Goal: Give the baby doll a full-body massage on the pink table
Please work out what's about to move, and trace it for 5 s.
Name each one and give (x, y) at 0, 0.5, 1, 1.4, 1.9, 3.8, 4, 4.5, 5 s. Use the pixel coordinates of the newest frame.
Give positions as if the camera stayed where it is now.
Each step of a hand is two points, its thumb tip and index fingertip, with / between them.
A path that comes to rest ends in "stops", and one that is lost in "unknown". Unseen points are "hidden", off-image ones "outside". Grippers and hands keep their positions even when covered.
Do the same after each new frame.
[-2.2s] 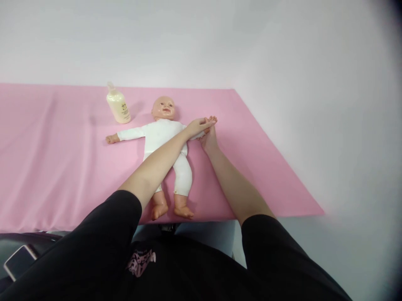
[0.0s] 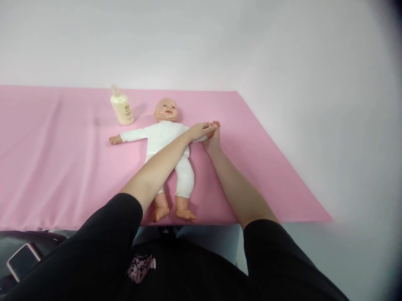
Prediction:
left hand: (216, 126)/(215, 132) (216, 122)/(212, 133) (216, 123)/(213, 128) (215, 119)/(214, 127) (213, 119)/(215, 123) (213, 122)/(215, 127) (211, 126)/(215, 127) (209, 131)/(210, 125) (187, 127)/(187, 125)

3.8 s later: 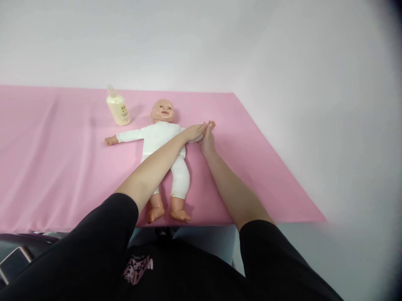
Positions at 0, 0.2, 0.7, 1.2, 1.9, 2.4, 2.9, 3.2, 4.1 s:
left hand: (209, 123)/(212, 129) (207, 127)/(212, 128) (205, 132)/(207, 126) (183, 128)/(184, 126) (145, 135)/(148, 129) (123, 130)/(119, 128) unknown

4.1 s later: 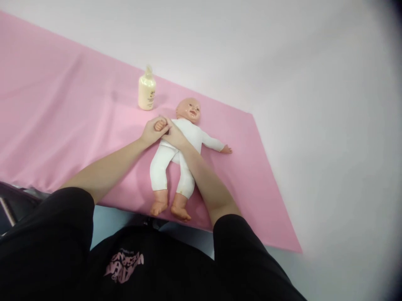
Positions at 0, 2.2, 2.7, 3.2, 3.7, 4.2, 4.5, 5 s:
left hand: (171, 124)/(164, 126) (171, 126)/(171, 124) (170, 126)/(169, 126) (173, 125)/(163, 126) (172, 126)/(163, 123) (164, 120)/(156, 120) stops
right hand: (160, 134)/(156, 118) (160, 132)/(156, 128) (161, 133)/(158, 124) (162, 133)/(158, 124) (162, 133)/(158, 122) (160, 133)/(156, 117) stops

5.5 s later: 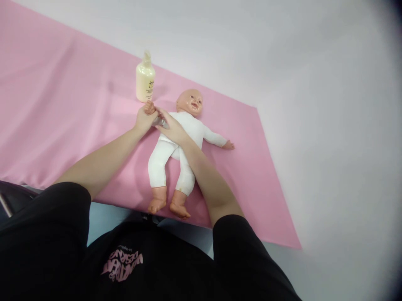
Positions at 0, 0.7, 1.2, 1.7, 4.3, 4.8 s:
left hand: (159, 110)/(151, 113) (131, 99)/(129, 100) (119, 101)/(119, 92) unknown
right hand: (157, 127)/(152, 109) (156, 131)/(150, 129) (172, 152)/(164, 141) (178, 157)/(174, 143) unknown

